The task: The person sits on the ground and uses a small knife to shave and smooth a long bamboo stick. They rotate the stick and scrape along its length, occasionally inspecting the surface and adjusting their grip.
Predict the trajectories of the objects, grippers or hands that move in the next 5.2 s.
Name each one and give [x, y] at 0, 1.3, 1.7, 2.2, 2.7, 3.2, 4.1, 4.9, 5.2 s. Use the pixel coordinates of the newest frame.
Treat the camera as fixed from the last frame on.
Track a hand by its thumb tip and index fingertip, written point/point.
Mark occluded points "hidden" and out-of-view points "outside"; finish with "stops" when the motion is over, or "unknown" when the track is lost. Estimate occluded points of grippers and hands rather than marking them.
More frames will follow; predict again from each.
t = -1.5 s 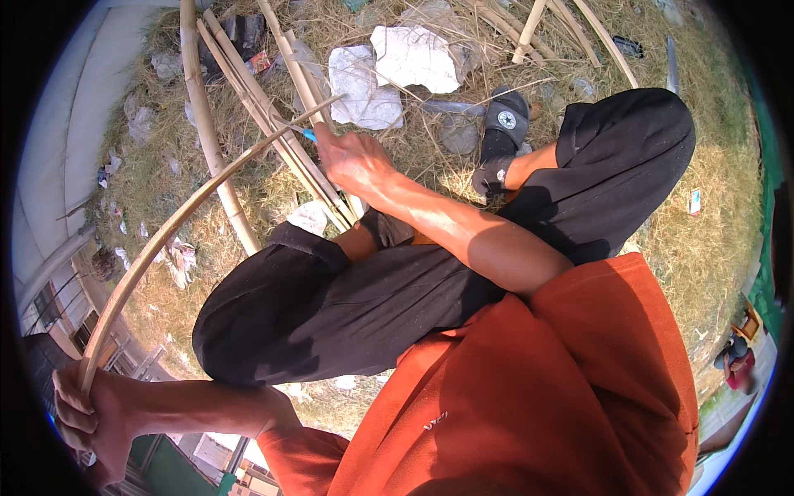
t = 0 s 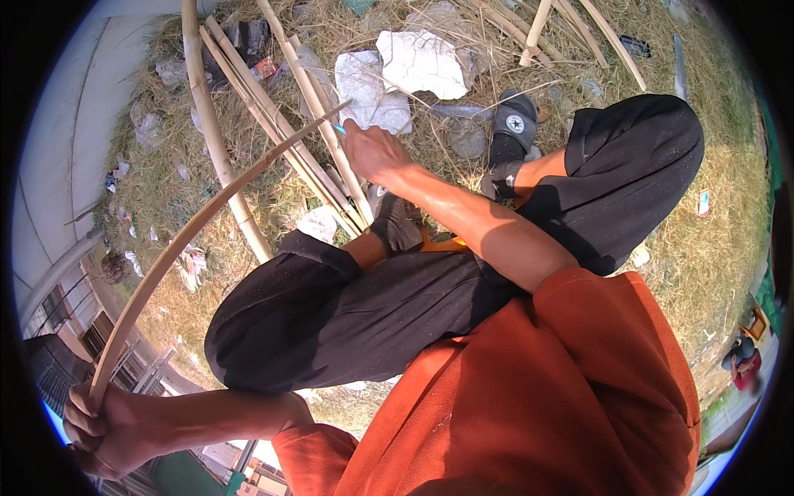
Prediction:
long flat bamboo strip: [211, 208] [192, 216] [199, 210] [207, 195] [209, 203] [210, 196] [207, 200] [203, 207] [201, 208]
blue utility knife: [344, 131] [293, 160] [296, 150] [350, 127] [340, 126] [341, 125] [379, 117] [344, 127] [336, 128]
right hand: [350, 141]/[356, 138] [306, 177]/[307, 161] [310, 171]/[311, 143] [359, 143]/[364, 137] [358, 146]/[352, 128] [359, 144]/[356, 134] [379, 120]/[385, 117] [344, 135]/[354, 132] [336, 134]/[349, 126]

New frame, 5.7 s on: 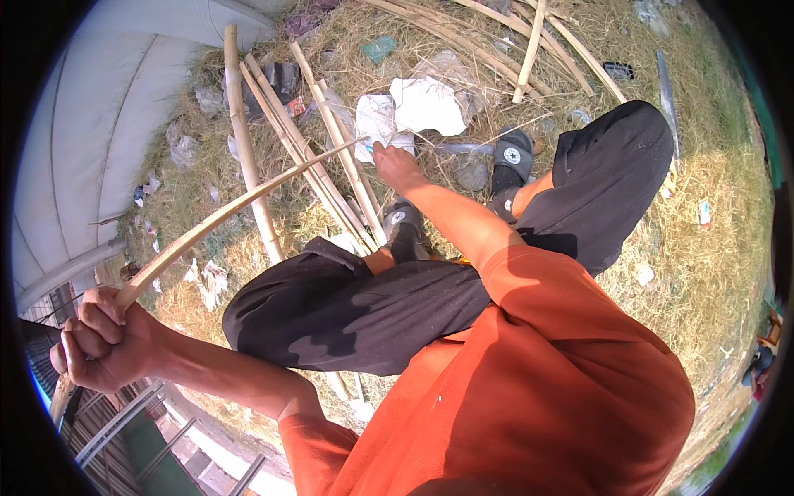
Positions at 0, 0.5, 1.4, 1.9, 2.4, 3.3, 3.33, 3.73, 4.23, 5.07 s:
long flat bamboo strip: [242, 201] [225, 230] [208, 226] [218, 223] [226, 221] [227, 220] [226, 222] [239, 226] [244, 213] [233, 209]
blue utility knife: [371, 150] [385, 141] [331, 166] [347, 163] [367, 157] [363, 157] [362, 157] [360, 157] [365, 165] [361, 149]
left hand: [71, 333]/[91, 361] [91, 356]/[104, 372] [65, 319]/[76, 329] [67, 323]/[83, 342] [69, 328]/[93, 355] [72, 336]/[96, 362] [72, 341]/[96, 368] [104, 384]/[118, 387] [91, 359]/[110, 377] [78, 337]/[103, 364]
right hand: [379, 156]/[383, 154] [388, 146]/[395, 141] [341, 182]/[339, 165] [354, 174]/[355, 161] [382, 170]/[378, 162] [393, 158]/[394, 149] [398, 158]/[400, 150] [357, 165]/[368, 164] [368, 172]/[378, 170] [371, 160]/[373, 157]

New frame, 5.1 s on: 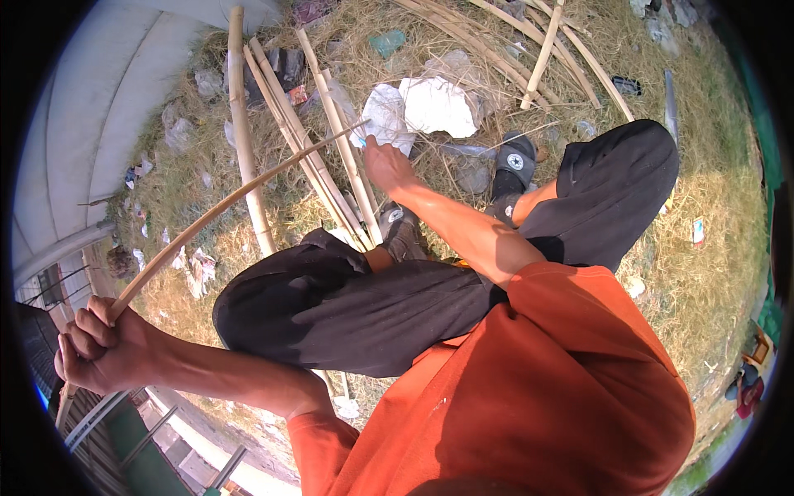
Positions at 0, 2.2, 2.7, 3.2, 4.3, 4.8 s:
blue utility knife: [366, 141] [462, 109] [421, 76] [430, 91] hidden outside
right hand: [376, 154]/[377, 151] [462, 115]/[466, 116] [419, 81]/[422, 72] [430, 102]/[429, 87] unknown

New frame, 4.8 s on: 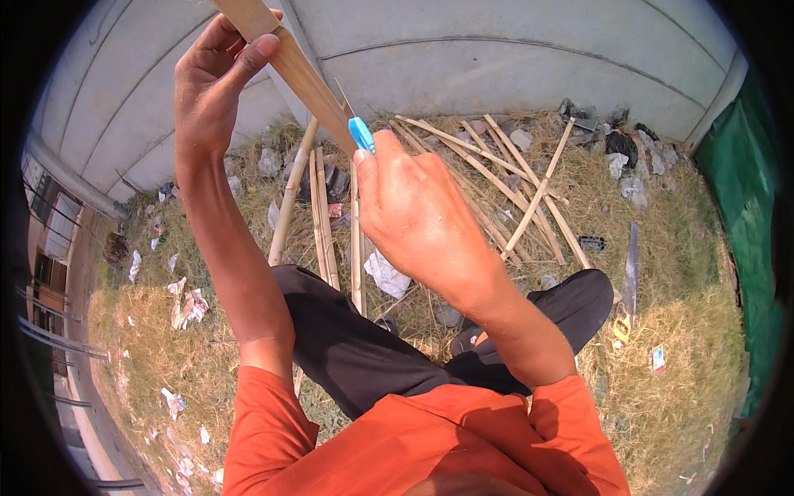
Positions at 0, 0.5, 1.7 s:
long flat bamboo strip: [316, 97] [306, 144] [334, 171]
blue utility knife: [362, 136] [365, 200] [420, 224]
left hand: [272, 42]/[266, 13] [237, 83]/[239, 55] [223, 85]/[230, 68]
right hand: [371, 163]/[386, 176] [370, 223]/[386, 225] [421, 237]/[428, 237]

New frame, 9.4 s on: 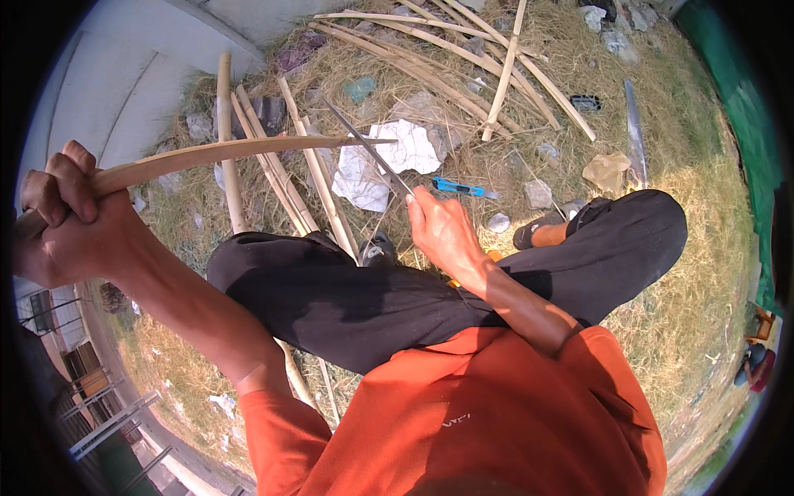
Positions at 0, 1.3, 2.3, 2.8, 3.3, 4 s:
long flat bamboo strip: [230, 149] [208, 149] [202, 133] [184, 135] [122, 163] [70, 205]
blue utility knife: [459, 188] [459, 188] [504, 127] [489, 106] [457, 182] [271, 186]
machete with wooden handle: [381, 161] [492, 134] stops
right hand: [412, 203]/[420, 211] [484, 186]/[484, 176] [504, 144]/[512, 125] [534, 93]/[512, 83] [503, 179]/[502, 179] [244, 280]/[256, 229]

